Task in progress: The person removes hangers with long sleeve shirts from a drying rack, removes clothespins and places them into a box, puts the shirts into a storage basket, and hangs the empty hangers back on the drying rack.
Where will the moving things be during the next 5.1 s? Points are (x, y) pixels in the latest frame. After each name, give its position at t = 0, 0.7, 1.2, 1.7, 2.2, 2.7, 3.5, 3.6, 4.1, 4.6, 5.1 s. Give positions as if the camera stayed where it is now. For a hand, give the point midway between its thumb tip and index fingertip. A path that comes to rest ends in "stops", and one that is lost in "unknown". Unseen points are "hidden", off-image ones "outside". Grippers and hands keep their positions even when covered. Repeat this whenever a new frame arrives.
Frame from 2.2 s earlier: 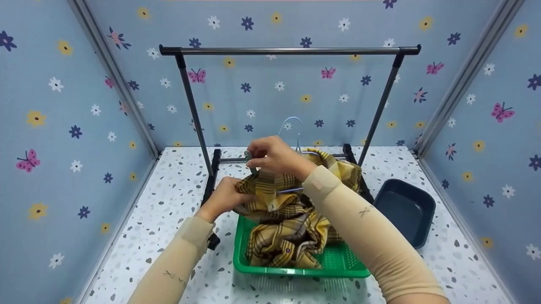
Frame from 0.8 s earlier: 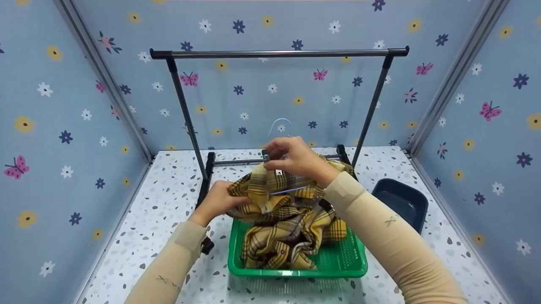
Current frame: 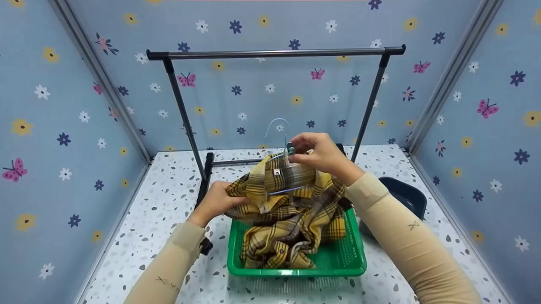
dark teal clothespin: (291, 151) (309, 149) (323, 147) (336, 146) (350, 146) (366, 150) (382, 157) (383, 158) (389, 168) (383, 181) (380, 195)
right hand: (282, 150) (301, 147) (315, 146) (327, 144) (341, 143) (357, 146) (375, 152) (376, 153) (380, 163) (380, 178) (377, 193)

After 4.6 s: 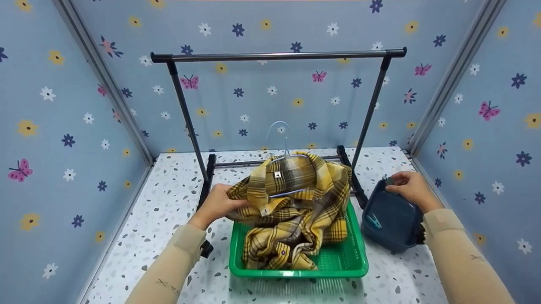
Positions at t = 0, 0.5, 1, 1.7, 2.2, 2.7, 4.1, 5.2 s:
dark teal clothespin: (385, 182) (382, 197) (380, 214) (384, 221) (384, 221) (384, 221) (384, 221) hidden
right hand: (382, 180) (378, 195) (377, 210) (379, 202) (379, 181) (372, 166) (326, 153) (285, 148)

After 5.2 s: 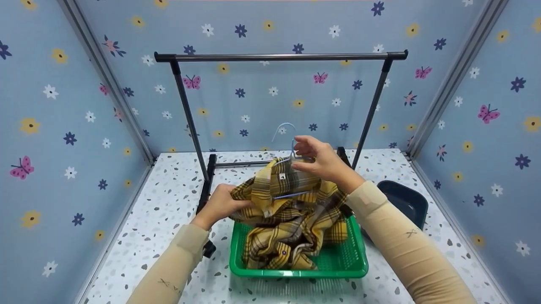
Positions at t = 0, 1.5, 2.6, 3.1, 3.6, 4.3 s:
light blue wire hanger: (292, 169) (306, 171) (318, 168) (321, 165) (325, 158) (326, 151)
left hand: (246, 200) (233, 189) (226, 177) (220, 177) (222, 181) (238, 191)
right hand: (287, 148) (294, 155) (309, 149) (316, 146) (328, 139) (331, 134)

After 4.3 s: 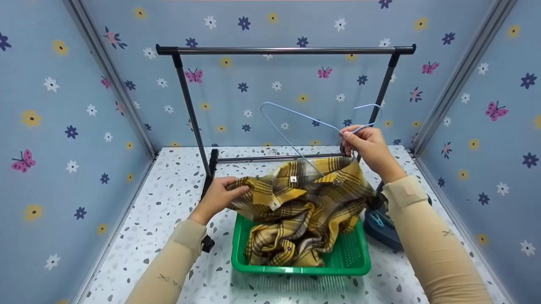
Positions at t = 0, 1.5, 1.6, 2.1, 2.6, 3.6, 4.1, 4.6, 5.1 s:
light blue wire hanger: (330, 148) (331, 130) (330, 133) (322, 152) (311, 167) (306, 163) (299, 159) stops
yellow plaid shirt: (302, 210) (299, 222) stops
left hand: (240, 186) (242, 202) (241, 201) (243, 185) (241, 161) (246, 165) (237, 163) (237, 162) (240, 159)
right hand: (335, 130) (340, 108) (337, 112) (324, 135) (312, 150) (306, 151) (324, 155) (332, 166) (346, 164)

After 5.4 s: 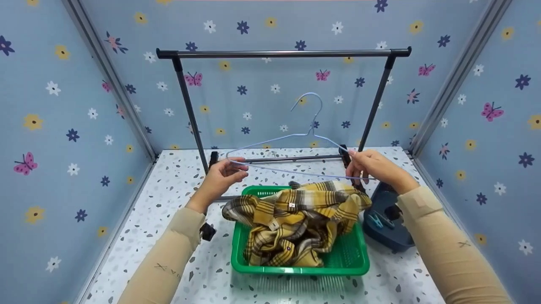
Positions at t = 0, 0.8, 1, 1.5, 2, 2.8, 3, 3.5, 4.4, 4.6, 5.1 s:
light blue wire hanger: (306, 149) (320, 116) (322, 110) (327, 94) (329, 92) (322, 107) (322, 107) (327, 102) stops
left hand: (241, 164) (247, 197) stops
right hand: (350, 159) (359, 137) (359, 133) (360, 118) (357, 111) (351, 123) (349, 125) (359, 131) (342, 191) (339, 194) (333, 190)

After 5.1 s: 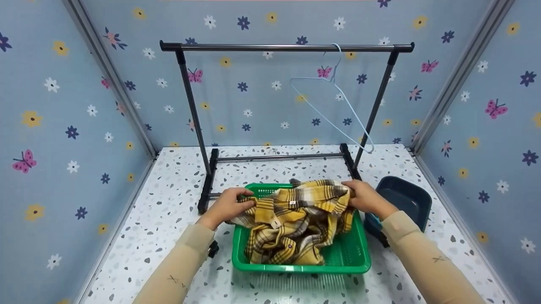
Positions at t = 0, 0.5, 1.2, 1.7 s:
right hand: (335, 188) (328, 207) (347, 189) (348, 184)

